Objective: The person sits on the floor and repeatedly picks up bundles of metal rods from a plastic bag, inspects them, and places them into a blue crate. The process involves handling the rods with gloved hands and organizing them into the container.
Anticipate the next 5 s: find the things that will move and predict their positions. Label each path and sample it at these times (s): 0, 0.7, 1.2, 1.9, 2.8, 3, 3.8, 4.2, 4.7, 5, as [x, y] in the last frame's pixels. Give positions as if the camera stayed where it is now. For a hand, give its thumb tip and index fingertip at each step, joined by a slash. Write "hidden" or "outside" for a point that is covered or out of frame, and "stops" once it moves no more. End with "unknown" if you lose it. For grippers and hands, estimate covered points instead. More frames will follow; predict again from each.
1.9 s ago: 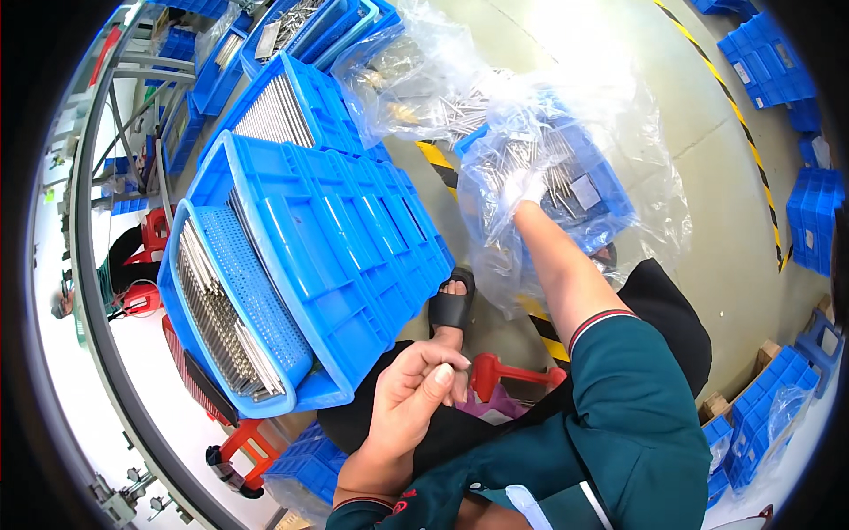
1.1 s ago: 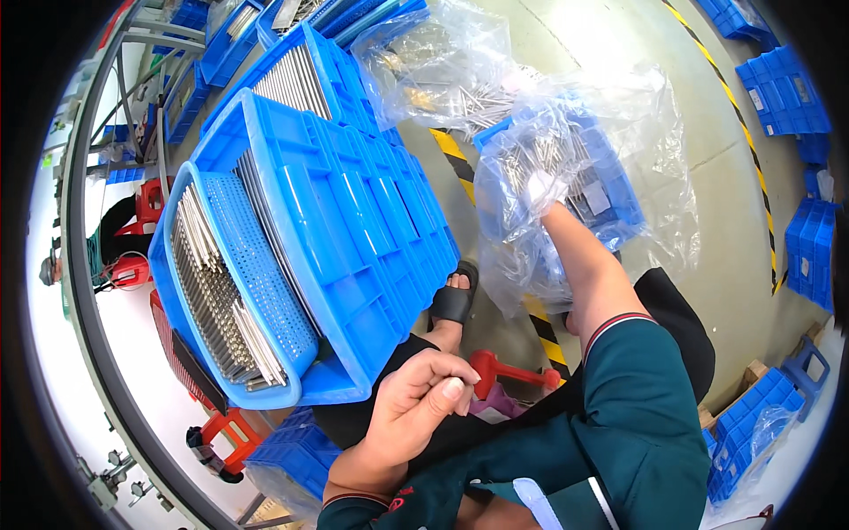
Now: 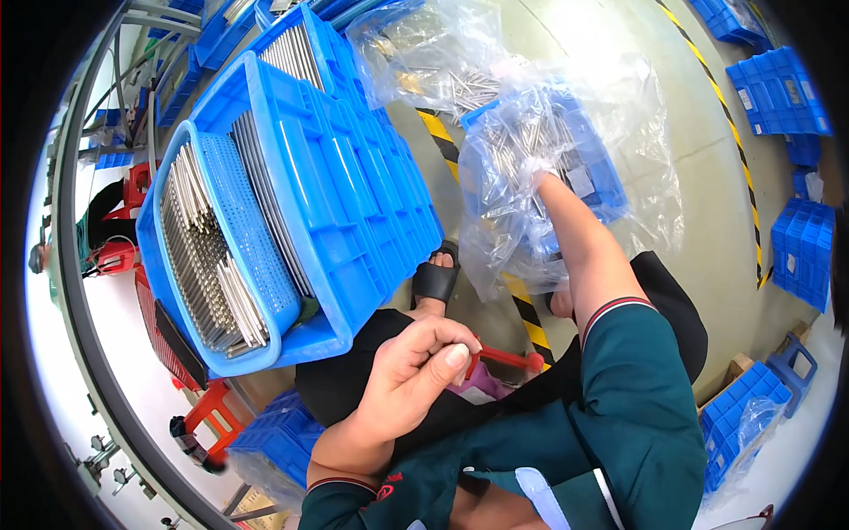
bundle of metal rods: hidden hidden hidden hidden [605, 202] [589, 284] [479, 348] [506, 327] [508, 303] [503, 307]
left hand: [464, 350]/[474, 348] [467, 364]/[480, 359] [473, 363]/[481, 360] [471, 365]/[478, 362] [452, 312]/[463, 303] [431, 303]/[453, 300] [483, 310]/[498, 315] [420, 297]/[443, 299] [428, 312]/[446, 319] [446, 317]/[447, 314]
right hand: [522, 162]/[523, 159] [560, 207]/[563, 207] [555, 212]/[557, 210] [529, 187]/[538, 181] [615, 225]/[615, 237] [593, 310]/[588, 311] [465, 351]/[458, 328] [503, 345]/[515, 344] [501, 328]/[516, 309] [499, 326]/[515, 302]

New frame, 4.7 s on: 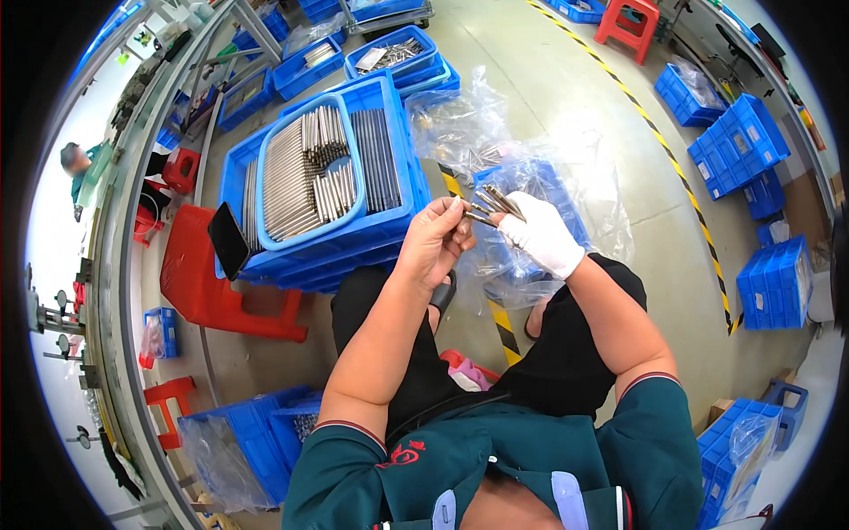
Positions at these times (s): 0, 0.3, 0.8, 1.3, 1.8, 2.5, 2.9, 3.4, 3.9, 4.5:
bundle of metal rods: [499, 209] [496, 210] [500, 208] [493, 219] [491, 221] [491, 222] [490, 218] [495, 229] [492, 227] [489, 235]
left hand: [457, 202]/[466, 208] [466, 209]/[465, 213] [466, 209]/[469, 214] [469, 211]/[471, 220] stops
right hand: [495, 219]/[503, 223] [494, 220]/[503, 219] [499, 215]/[505, 216] [496, 226]/[505, 223] [495, 228]/[503, 224] [498, 228]/[506, 224] [493, 226]/[503, 226] [496, 235]/[500, 243] [491, 232]/[494, 242] [487, 232]/[493, 251]

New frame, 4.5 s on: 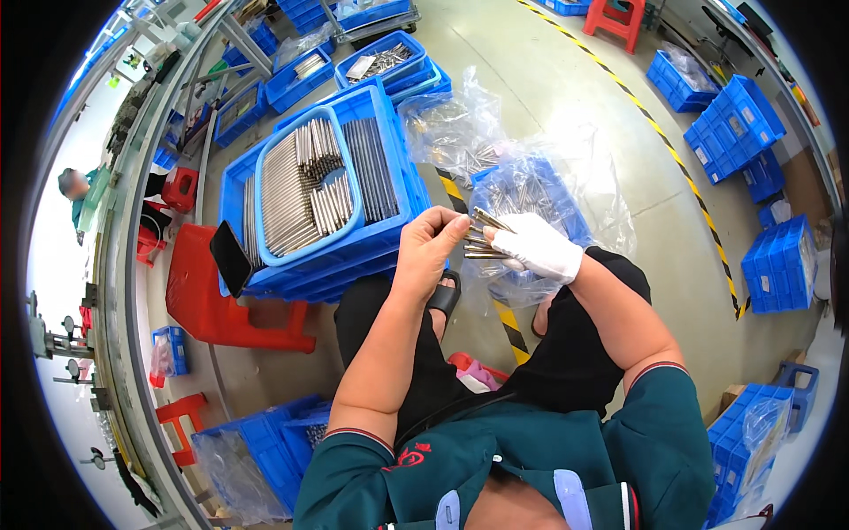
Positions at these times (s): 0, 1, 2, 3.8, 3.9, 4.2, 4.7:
bundle of metal rods: [488, 237] [494, 236] [490, 256] [490, 265] [490, 265] [490, 266] [482, 263]
left hand: [466, 219]/[467, 224] [474, 223]/[467, 225] [462, 222]/[464, 233] [472, 236]/[473, 235] [473, 236]/[474, 235] [474, 235]/[478, 234] [487, 218]/[495, 230]
right hand: [485, 235]/[493, 253] [492, 237]/[498, 247] [487, 245]/[496, 268] [483, 257]/[503, 268] [483, 258]/[503, 269] [484, 258]/[503, 270] [473, 282]/[480, 284]

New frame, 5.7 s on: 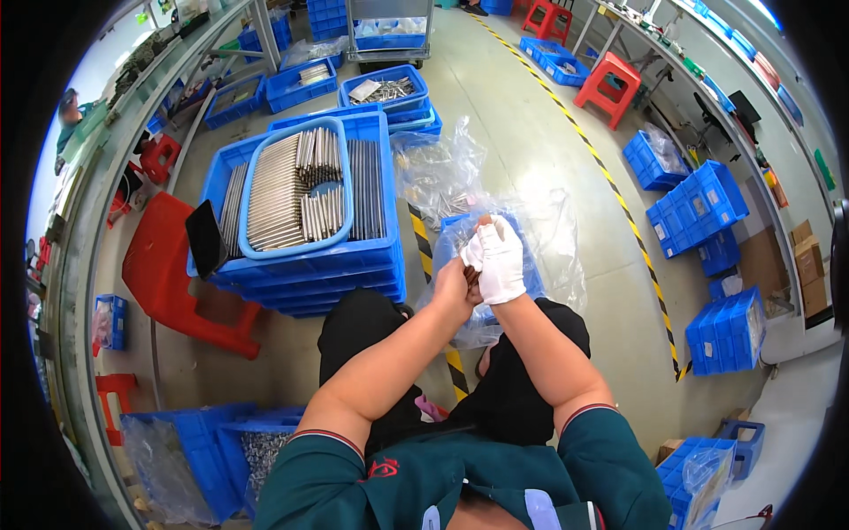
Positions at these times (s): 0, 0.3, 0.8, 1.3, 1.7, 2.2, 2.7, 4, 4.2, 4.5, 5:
bundle of metal rods: [476, 265] [471, 266] [454, 280] [447, 273] [476, 245] [475, 247] [475, 251] [469, 262] [471, 259] [464, 265] [465, 267]
left hand: [463, 251]/[478, 251] [460, 231]/[453, 238] [458, 241]/[448, 242] [443, 230]/[436, 237] [433, 226]/[438, 244] [436, 236]/[444, 249] [445, 249]/[447, 256] [446, 258]/[447, 259] [438, 245]/[439, 247] [446, 253]/[446, 255] [448, 257]/[447, 260]
right hand: [486, 218]/[479, 224] [478, 239]/[467, 248] [451, 284]/[446, 294] [446, 277]/[447, 292] [480, 249]/[470, 265] [476, 252]/[478, 262] [475, 256]/[482, 256] [469, 266]/[475, 269] [471, 263]/[477, 267] [466, 269]/[470, 270] [466, 272]/[470, 275]

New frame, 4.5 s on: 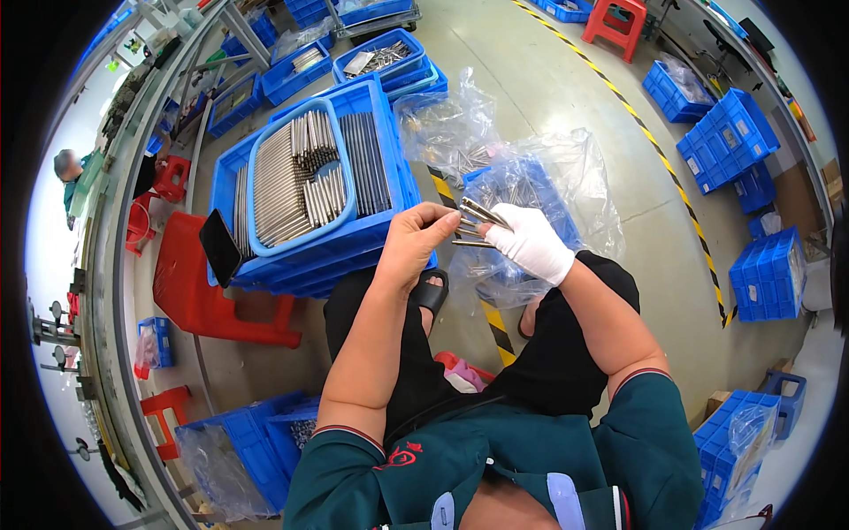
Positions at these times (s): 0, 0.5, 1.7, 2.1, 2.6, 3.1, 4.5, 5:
bundle of metal rods: [480, 225] [482, 228] [479, 231] [478, 228] [489, 238] [489, 247] [483, 243] [483, 242]
right hand: [483, 229]/[489, 230] [483, 233]/[490, 235] [484, 233]/[489, 233] [483, 229]/[488, 229] [491, 242]/[497, 243] [492, 252]/[497, 258] [485, 247]/[491, 254] [486, 239]/[494, 260]

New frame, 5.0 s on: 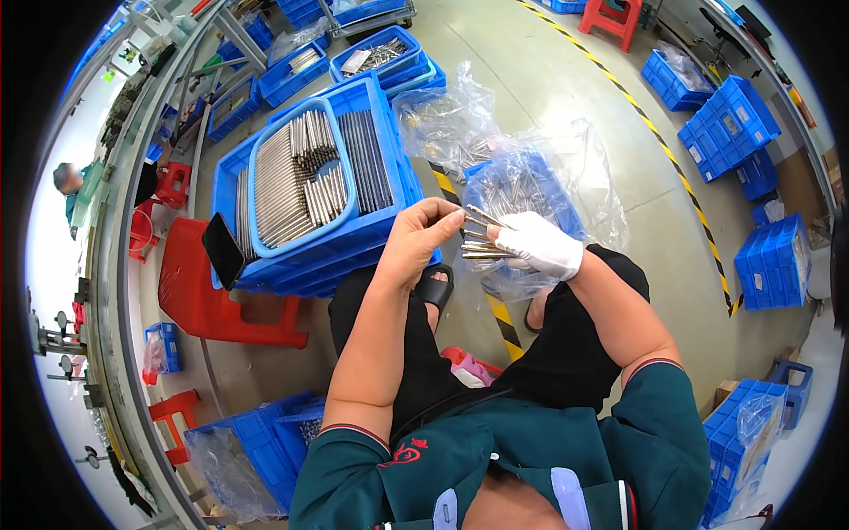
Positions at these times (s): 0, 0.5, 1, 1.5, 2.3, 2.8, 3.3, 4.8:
bundle of metal rods: [486, 236] [484, 241] [483, 251] [488, 243] [405, 186] [331, 167] [335, 193] [340, 188]
left hand: [461, 214]/[463, 216] [466, 228]/[466, 225] [461, 224]/[463, 222] [465, 215]/[465, 214] [457, 210]/[459, 216] [476, 226]/[469, 228] stops
right hand: [488, 233]/[497, 254] [484, 240]/[492, 251] [481, 250]/[497, 260] [487, 241]/[500, 254] [407, 203]/[424, 207] [343, 171]/[342, 161] [345, 179]/[348, 183] [352, 167]/[344, 175]

